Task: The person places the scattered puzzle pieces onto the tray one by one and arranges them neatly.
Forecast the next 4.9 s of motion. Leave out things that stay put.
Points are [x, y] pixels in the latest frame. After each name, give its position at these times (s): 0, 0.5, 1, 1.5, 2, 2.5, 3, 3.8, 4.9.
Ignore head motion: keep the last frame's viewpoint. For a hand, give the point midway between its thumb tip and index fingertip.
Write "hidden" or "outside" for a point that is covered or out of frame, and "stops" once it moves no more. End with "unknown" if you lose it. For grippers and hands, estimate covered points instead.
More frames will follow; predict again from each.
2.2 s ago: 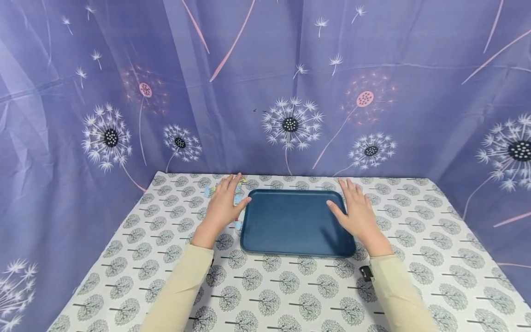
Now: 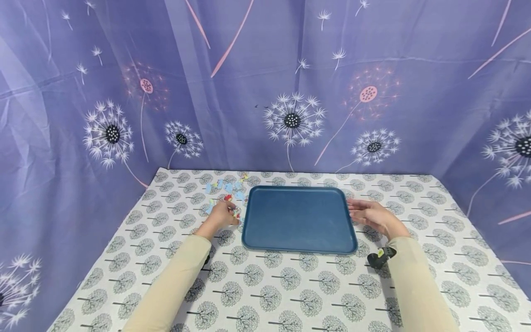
light blue puzzle piece with white and red figure: [239, 216] [238, 213] [241, 208] [269, 196] [301, 193] [323, 194] [332, 200] stops
left hand: [240, 215] [241, 214] [242, 202] [270, 190] [302, 187] [324, 190] [334, 197] [335, 200] [316, 187]

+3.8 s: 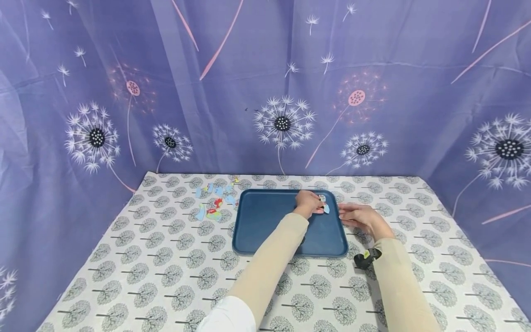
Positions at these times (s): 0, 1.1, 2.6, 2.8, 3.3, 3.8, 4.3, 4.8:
curved light blue puzzle piece with green edge: [201, 212] [201, 212] [201, 212] [201, 212] [201, 212] [201, 210] [202, 207] [212, 204]
left hand: [326, 202] [307, 190] [220, 194] [213, 198] [201, 205] [203, 208] [205, 207] [214, 199]

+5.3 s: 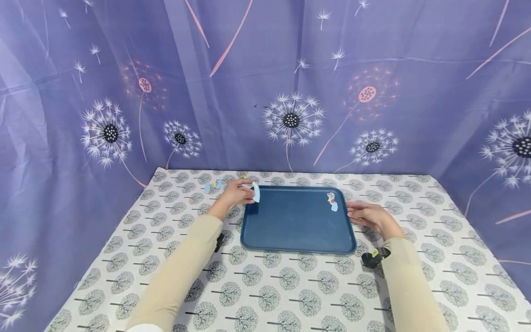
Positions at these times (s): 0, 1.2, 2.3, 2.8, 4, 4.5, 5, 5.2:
curved light blue puzzle piece with green edge: [256, 192] [309, 194] [321, 201] stops
left hand: [256, 188] [308, 192] [321, 199] [318, 197] [229, 193] [219, 204] [221, 210] [223, 209]

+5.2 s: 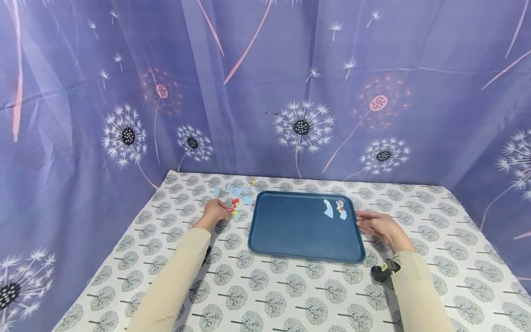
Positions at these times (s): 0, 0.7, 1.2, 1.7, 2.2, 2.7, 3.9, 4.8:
green and red puzzle piece: [234, 212] [240, 206] [258, 199] [287, 197] [305, 202] [313, 205] stops
left hand: [231, 212] [238, 202] [257, 196] [286, 193] [305, 197] [313, 201] [315, 202] [289, 188]

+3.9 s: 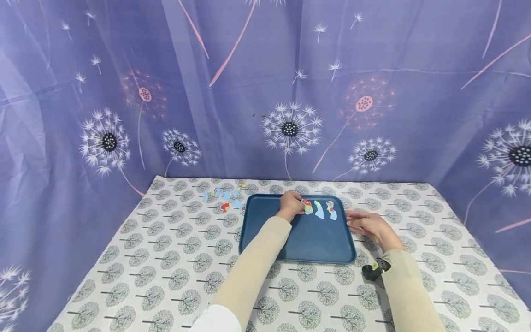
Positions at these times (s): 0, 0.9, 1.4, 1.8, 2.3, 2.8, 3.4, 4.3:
light blue puzzle piece with small red tip: [237, 205] [237, 205] [237, 205] [237, 205] [237, 205] [236, 198] [240, 194] [282, 195]
left hand: [306, 203] [279, 190] [248, 191] [239, 201] [239, 206] [238, 202] [241, 191] [283, 192]

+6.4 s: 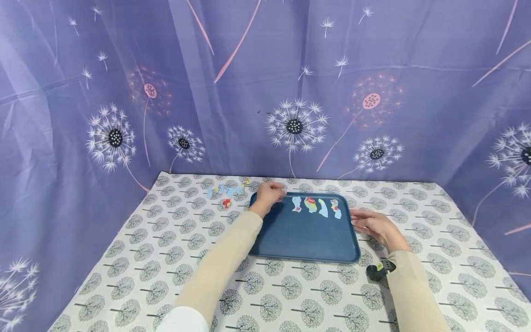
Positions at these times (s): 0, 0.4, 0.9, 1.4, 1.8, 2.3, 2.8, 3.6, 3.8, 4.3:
small red and yellow puzzle piece: [227, 203] [227, 203] [227, 203] [228, 204] [227, 204] [229, 200] [249, 192] [285, 199] stops
left hand: [287, 190] [255, 187] [224, 194] [227, 201] [228, 203] [230, 198] [252, 191] [287, 196] [288, 199] [288, 201]

